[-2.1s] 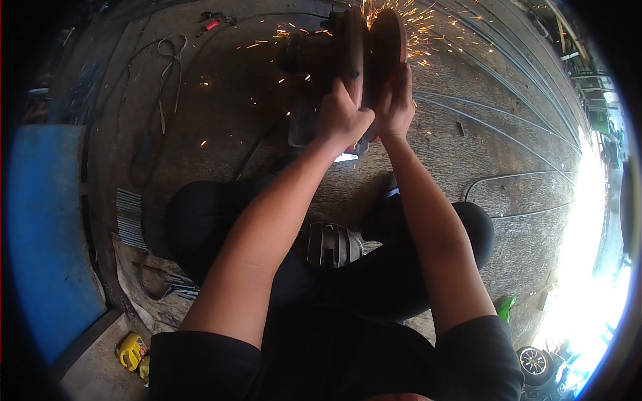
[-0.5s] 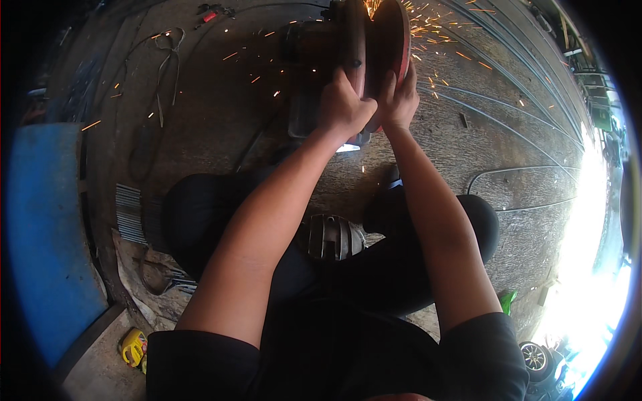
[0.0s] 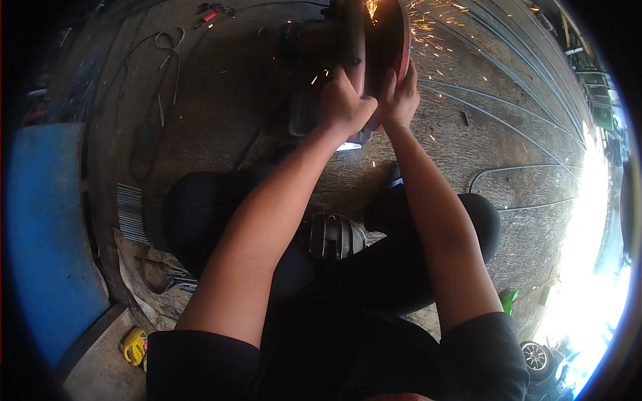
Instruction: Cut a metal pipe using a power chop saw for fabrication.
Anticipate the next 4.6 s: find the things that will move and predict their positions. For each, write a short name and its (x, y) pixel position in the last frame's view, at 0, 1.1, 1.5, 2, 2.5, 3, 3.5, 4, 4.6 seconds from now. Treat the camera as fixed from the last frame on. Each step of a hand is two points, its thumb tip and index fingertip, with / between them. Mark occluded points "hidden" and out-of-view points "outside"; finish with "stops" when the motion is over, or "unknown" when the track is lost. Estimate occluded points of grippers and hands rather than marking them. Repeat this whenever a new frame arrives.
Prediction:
left hand: (368, 97)/(349, 73) (366, 98)/(347, 74) (366, 98)/(346, 79) (365, 97)/(345, 76) (367, 99)/(347, 79) (366, 98)/(346, 79) (366, 99)/(347, 80) (366, 102)/(346, 79) (360, 110)/(341, 83)
right hand: (389, 70)/(409, 57) (388, 70)/(408, 59) (389, 70)/(408, 60) (388, 71)/(408, 60) (389, 71)/(410, 61) (389, 72)/(409, 62) (388, 72)/(407, 63) (388, 73)/(408, 64) (382, 87)/(401, 75)

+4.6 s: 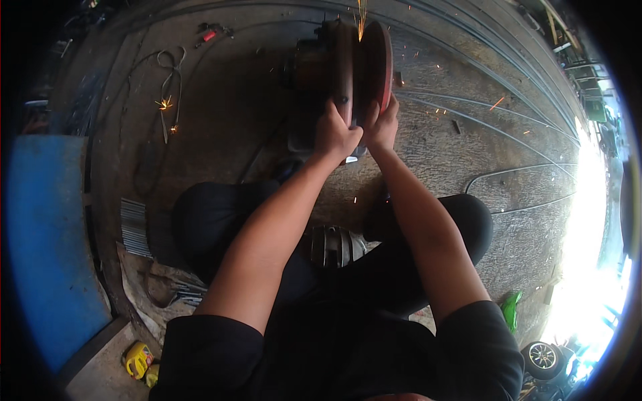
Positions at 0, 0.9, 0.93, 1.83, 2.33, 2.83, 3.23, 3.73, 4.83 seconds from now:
red chop saw: (359, 66) (350, 53) (337, 54) (373, 59) (371, 63) (373, 63) stops
metal vise crank handle: (349, 159) (326, 162) (319, 164) (339, 160) stops
left hand: (355, 122)/(336, 98) (379, 17)/(367, 17) (382, 17)/(370, 17) (374, 20)/(364, 24) (371, 19)/(359, 22) (374, 21)/(363, 23) (374, 22)/(363, 24) (378, 20)/(366, 25) (375, 24)/(367, 26)
right hand: (374, 99)/(392, 87) (332, 161)/(332, 160) (333, 162)/(333, 161) (301, 181)/(304, 183) (336, 159)/(345, 156) (324, 160)/(354, 158) (347, 157)/(346, 155) (323, 164)/(344, 164) (351, 159)/(348, 161)

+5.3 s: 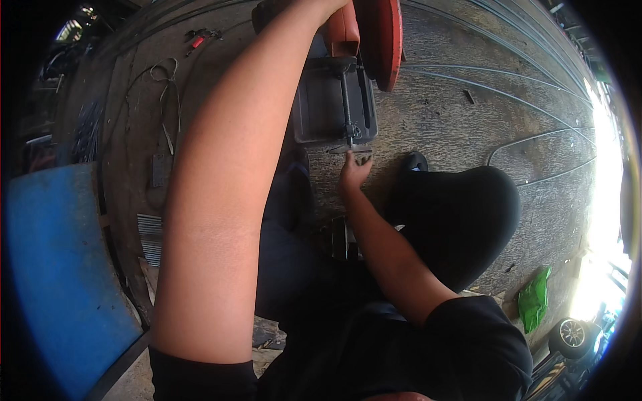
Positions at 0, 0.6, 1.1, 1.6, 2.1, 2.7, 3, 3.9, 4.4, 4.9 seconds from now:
red chop saw: (365, 33) (358, 22) (358, 22) (358, 22) (358, 22) (358, 22) (358, 22) (358, 22) (352, 11) (344, 12)
short metal pipe: hidden (290, 76) (299, 77) (207, 81) (205, 16) outside outside (433, 19) (403, 93) (391, 98)
left hand: outside (279, 99)/(278, 106) (273, 76)/(275, 76) (177, 68)/(179, 69) (116, 44)/(132, 37) outside outside outside outside outside
right hand: (347, 150)/(359, 153) (349, 161)/(350, 158) (301, 203)/(301, 195) (261, 157)/(260, 149) (257, 1)/(265, 1) outside (424, 5)/(409, 5) (434, 23)/(434, 14) (402, 86)/(395, 94) (386, 93)/(380, 102)

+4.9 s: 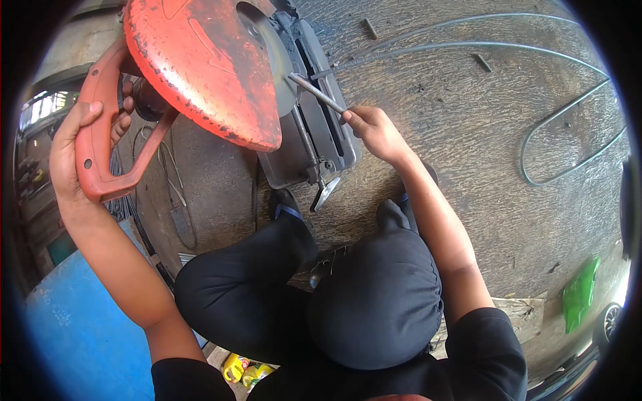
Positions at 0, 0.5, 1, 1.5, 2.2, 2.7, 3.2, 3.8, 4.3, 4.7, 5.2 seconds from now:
left hand: (98, 99)/(115, 80) (96, 100)/(117, 78) (97, 96)/(116, 72) (100, 92)/(117, 80) (98, 85)/(121, 70) (95, 81)/(118, 66) (99, 88)/(117, 75) (96, 86)/(117, 73) stops
right hand: (345, 115)/(346, 124) (344, 119)/(347, 121) (342, 116)/(347, 117) (350, 104)/(356, 108) (346, 110)/(353, 113) (343, 114)/(350, 120) (343, 110)/(343, 123) (340, 116)/(346, 120) (346, 109)/(344, 105) (341, 113)/(338, 131) (340, 116)/(346, 119)

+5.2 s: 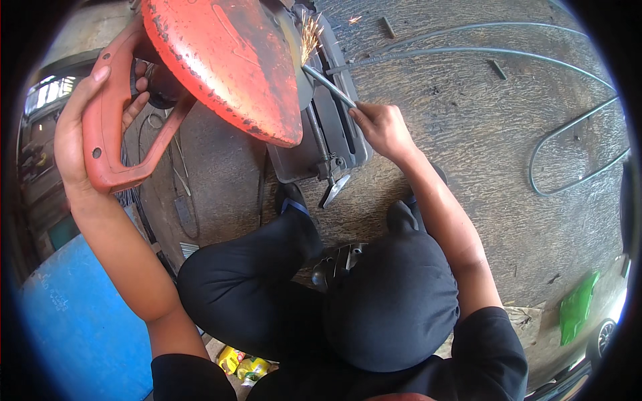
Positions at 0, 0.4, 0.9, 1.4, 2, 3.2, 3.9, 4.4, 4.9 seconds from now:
right hand: (354, 112)/(359, 115) (354, 110)/(357, 99) (353, 111)/(347, 128) (347, 115)/(353, 120) (353, 109)/(355, 104) (344, 114)/(350, 113) (345, 115)/(349, 119) (347, 114)/(352, 107) (352, 114)/(347, 120)

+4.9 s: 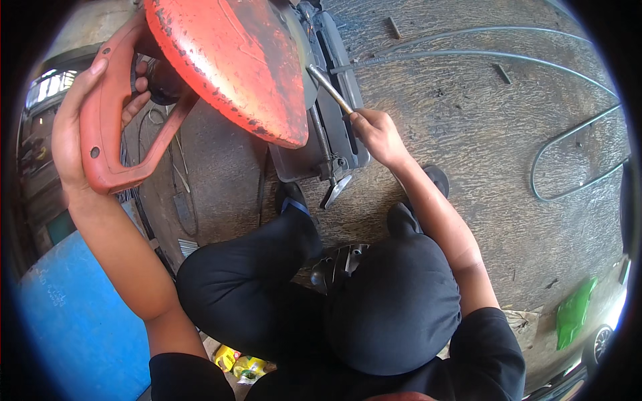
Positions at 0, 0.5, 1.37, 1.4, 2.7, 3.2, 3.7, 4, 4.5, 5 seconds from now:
short metal pipe: (362, 123) (365, 128) (364, 132) (365, 132) (396, 48) (398, 49) (394, 100) (378, 108) (377, 112) (401, 106)
right hand: (355, 114)/(350, 120) (346, 119)/(348, 103) (347, 116)/(342, 124) (347, 116)/(343, 121) (366, 50)/(379, 48) (364, 51)/(380, 51) (378, 96)/(378, 91) (366, 105)/(368, 106) (365, 108)/(363, 102) (376, 96)/(376, 95)

